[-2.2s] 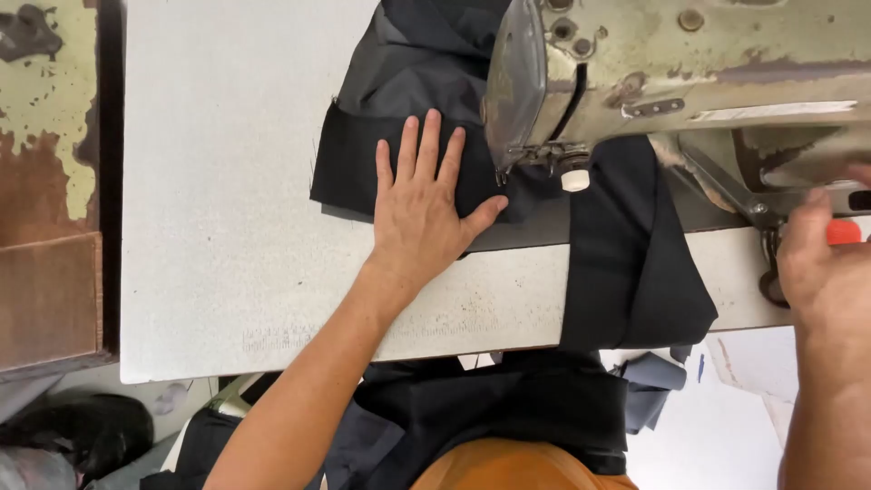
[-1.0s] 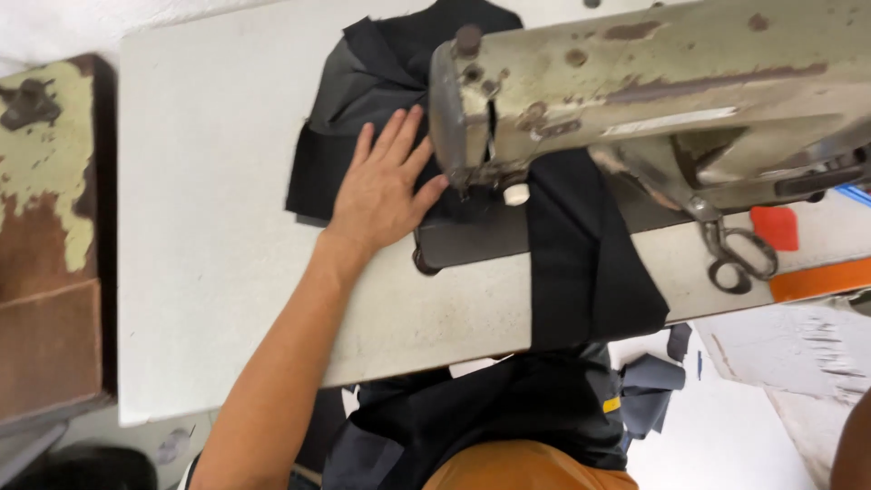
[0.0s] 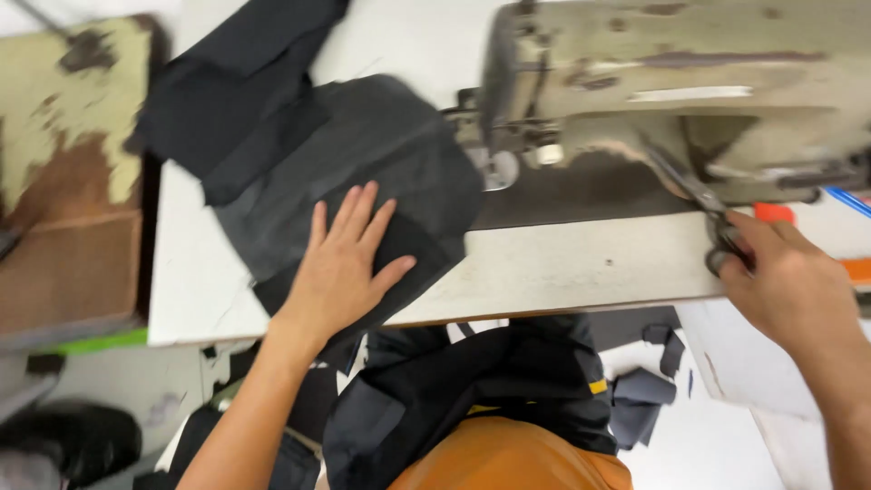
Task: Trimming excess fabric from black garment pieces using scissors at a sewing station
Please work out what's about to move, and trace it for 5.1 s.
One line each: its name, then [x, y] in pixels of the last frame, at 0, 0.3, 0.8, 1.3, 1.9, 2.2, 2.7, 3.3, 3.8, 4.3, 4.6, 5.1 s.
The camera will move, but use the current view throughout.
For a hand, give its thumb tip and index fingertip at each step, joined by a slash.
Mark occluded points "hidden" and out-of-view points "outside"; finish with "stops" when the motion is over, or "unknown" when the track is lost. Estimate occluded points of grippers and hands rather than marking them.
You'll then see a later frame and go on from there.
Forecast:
large metal tailor's scissors: [708, 204] [587, 287] [470, 322] [521, 341] [451, 332] [577, 282] [652, 210] stops
black garment panel with gray pocket lining: [320, 170] [304, 193] [304, 195] [326, 181] [324, 177] [331, 188] [331, 174] [334, 206] [304, 52] [364, 13] [347, 75] [302, 19]
left hand: [410, 264]/[388, 205] [407, 284]/[366, 220] [404, 282]/[361, 221] [438, 255]/[426, 264] [394, 243]/[399, 262] [323, 190]/[312, 182] [267, 142]/[255, 138] [378, 295]/[373, 284] [357, 94]/[329, 52] [410, 20]/[381, 10] [394, 108]/[360, 69] [344, 15]/[305, 6]
right hand: [732, 263]/[733, 213] [644, 323]/[594, 296] [496, 362]/[470, 321] [551, 374]/[512, 329] [467, 382]/[453, 325] [583, 335]/[583, 280] [440, 310]/[432, 272] [414, 245]/[408, 209] [462, 265]/[462, 231] [427, 325]/[391, 247] [438, 302]/[389, 268] [416, 324]/[402, 257]

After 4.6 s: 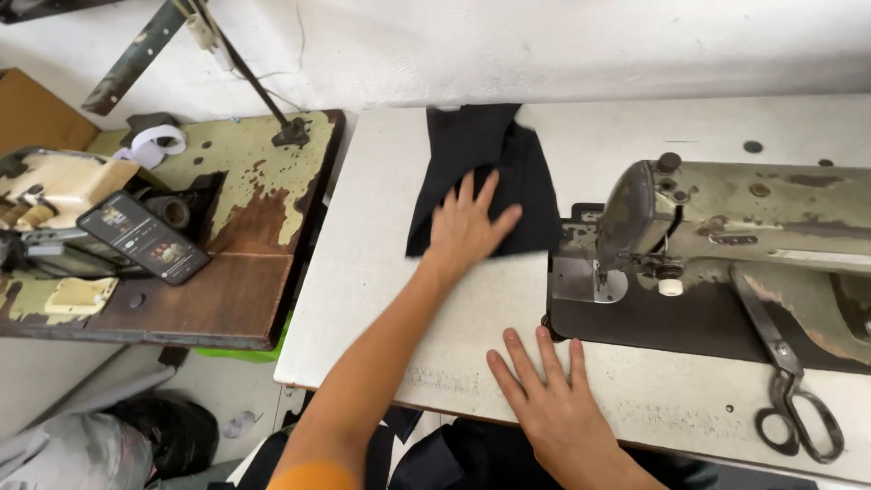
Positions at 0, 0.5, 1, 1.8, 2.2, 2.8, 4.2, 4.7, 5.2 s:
black garment panel with gray pocket lining: [483, 177] [452, 126] [498, 254] [486, 243] [464, 249] [468, 283] [412, 290] [416, 284] [420, 294]
left hand: [518, 210]/[494, 172] [487, 128]/[456, 117] [493, 342]/[483, 290] [440, 98]/[410, 100] [351, 251]/[344, 207] [456, 259]/[456, 228] [525, 301]/[515, 287] [533, 281]/[522, 280] [543, 289]/[531, 296]
right hand: [528, 397]/[489, 353] [503, 415]/[503, 345] [490, 398]/[495, 347] [491, 404]/[489, 355] [495, 404]/[493, 351] [496, 440]/[503, 393] [584, 360]/[592, 353] [572, 344]/[580, 344] [608, 369]/[589, 338]

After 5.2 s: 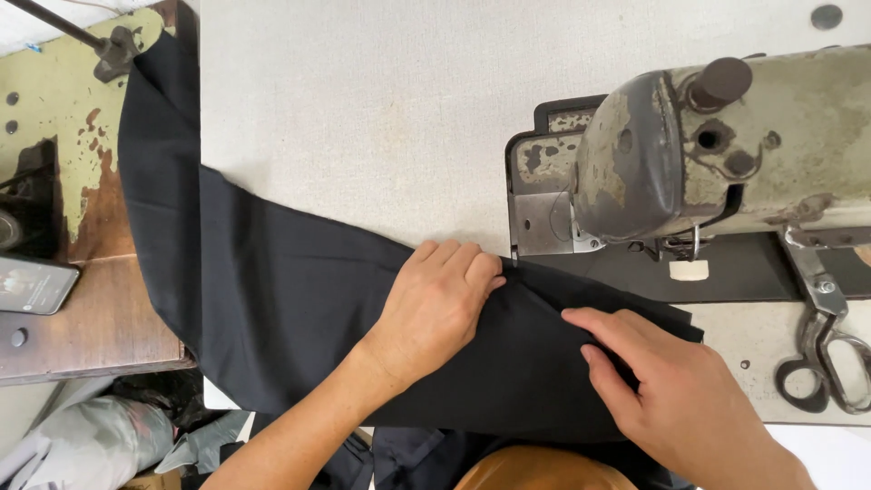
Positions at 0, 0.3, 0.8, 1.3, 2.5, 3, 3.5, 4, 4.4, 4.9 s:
black garment panel with gray pocket lining: [333, 310] [328, 310] [304, 319] [316, 312] [310, 301] [318, 298] [319, 301] [306, 299] [302, 295] [369, 343]
left hand: [500, 269]/[485, 281] [451, 272]/[434, 264] [424, 313]/[411, 313] [453, 277]/[446, 258] [433, 260]/[423, 255] [432, 250]/[425, 265] [438, 248]/[427, 263] [426, 244]/[438, 246] [427, 256]/[444, 250] [519, 361]/[513, 296]
right hand: [593, 356]/[567, 314] [600, 359]/[565, 312] [606, 348]/[571, 306] [582, 344]/[557, 305] [544, 326]/[504, 278] [544, 323]/[505, 278] [543, 324]/[505, 274] [546, 326]/[508, 269] [540, 321]/[503, 268] [637, 367]/[625, 305]

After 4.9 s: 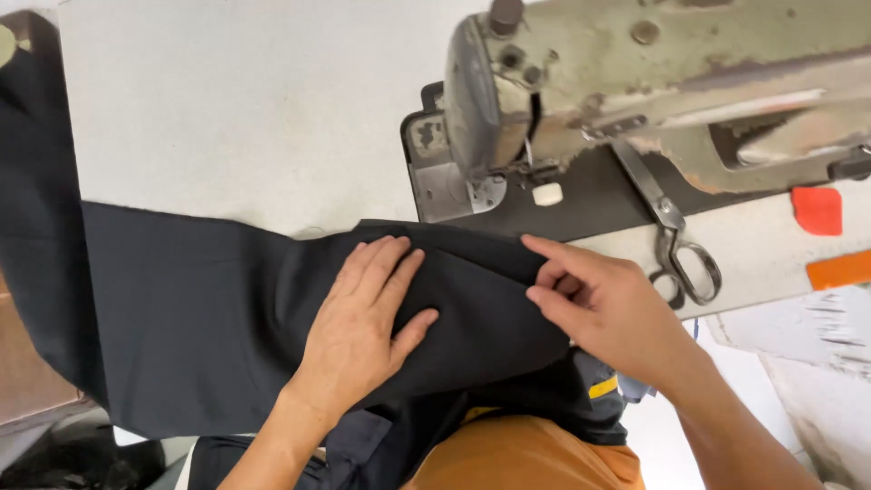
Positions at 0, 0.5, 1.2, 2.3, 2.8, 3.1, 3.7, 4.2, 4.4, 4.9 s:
large metal tailor's scissors: [668, 220] [668, 220] [668, 220] [526, 394] [519, 377] [511, 380] [494, 362] [488, 351] [485, 343] [485, 341]
black garment panel with gray pocket lining: [286, 320] [319, 344] [355, 335] [299, 340] [292, 341] [296, 344] [301, 342] [305, 342] [311, 342] [312, 344]
left hand: [435, 310]/[419, 252] [414, 315]/[382, 267] [477, 290]/[466, 231] [424, 329]/[353, 248] [421, 329]/[349, 248] [422, 335]/[351, 254] [425, 343]/[352, 259] [428, 347]/[354, 263] [432, 358]/[361, 271] [435, 360]/[362, 271]
right hand: [535, 295]/[519, 245] [532, 307]/[530, 269] [461, 364]/[475, 287] [566, 466]/[545, 392] [558, 448]/[545, 383] [552, 446]/[535, 386] [523, 434]/[518, 364] [520, 415]/[516, 354] [509, 405]/[507, 346] [511, 408]/[505, 344]

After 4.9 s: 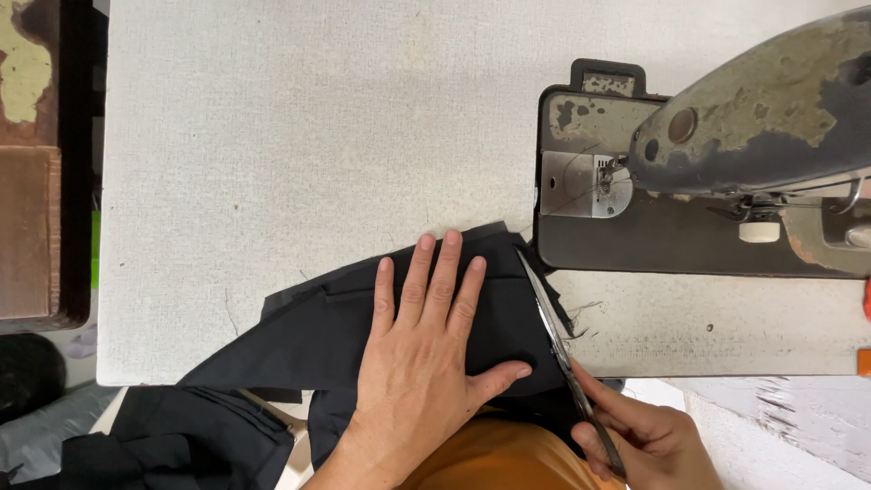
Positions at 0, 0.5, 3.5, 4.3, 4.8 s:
large metal tailor's scissors: [565, 357] [562, 352] [805, 244] stops
black garment panel with gray pocket lining: [395, 320] [396, 321] [296, 251] [305, 242] [305, 242]
black garment panel: hidden hidden outside [677, 365] [668, 340]
left hand: [532, 370]/[482, 254] [533, 373]/[484, 257] [466, 197]/[456, 110] [473, 201]/[461, 115] [475, 204]/[461, 117]
right hand: [577, 432]/[574, 362] [571, 416]/[570, 351] outside [553, 452]/[582, 353] [666, 428]/[629, 387]

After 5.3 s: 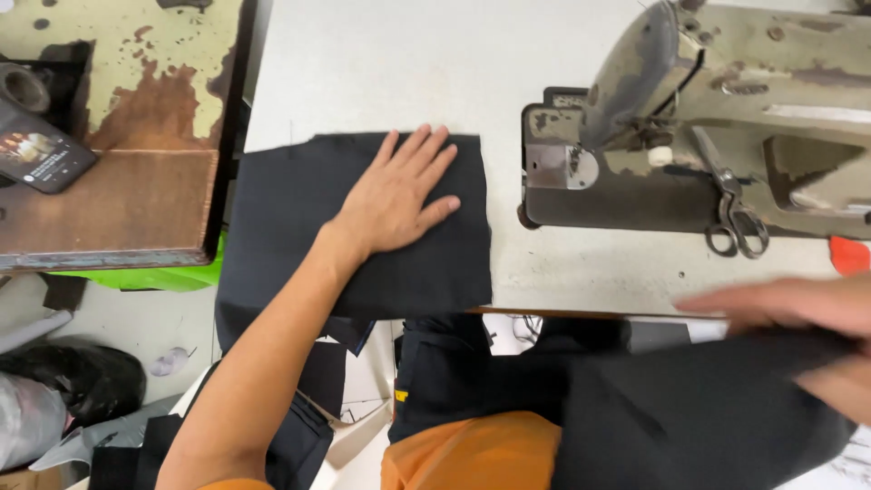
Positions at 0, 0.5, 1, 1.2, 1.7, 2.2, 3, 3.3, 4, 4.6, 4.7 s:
black garment panel with gray pocket lining: [347, 229] [338, 242] [341, 233] [345, 233] [344, 237] [343, 238] [344, 241] [344, 240] [343, 235] [390, 226] [389, 225]
black garment panel: [701, 408] [585, 251] [594, 222] [590, 217] [584, 216] [582, 216] [578, 219] [578, 219] [613, 276] [604, 327] [604, 327]
left hand: [457, 205]/[454, 150] [439, 240]/[441, 196] [444, 213]/[445, 197] [449, 195]/[445, 196] [451, 199]/[452, 194] [451, 200]/[452, 195] [450, 194]/[448, 198] [452, 196]/[450, 199] [448, 225]/[456, 197] [525, 224]/[539, 185] [526, 223]/[539, 185]
right hand: [728, 334]/[660, 283] [492, 232]/[501, 189] [492, 228]/[482, 183] [491, 226]/[477, 182] [489, 224]/[472, 184] [487, 225]/[468, 184] [486, 226]/[467, 187] [486, 227]/[467, 186] [519, 271]/[509, 254] [573, 183]/[567, 161] [605, 192]/[588, 184]

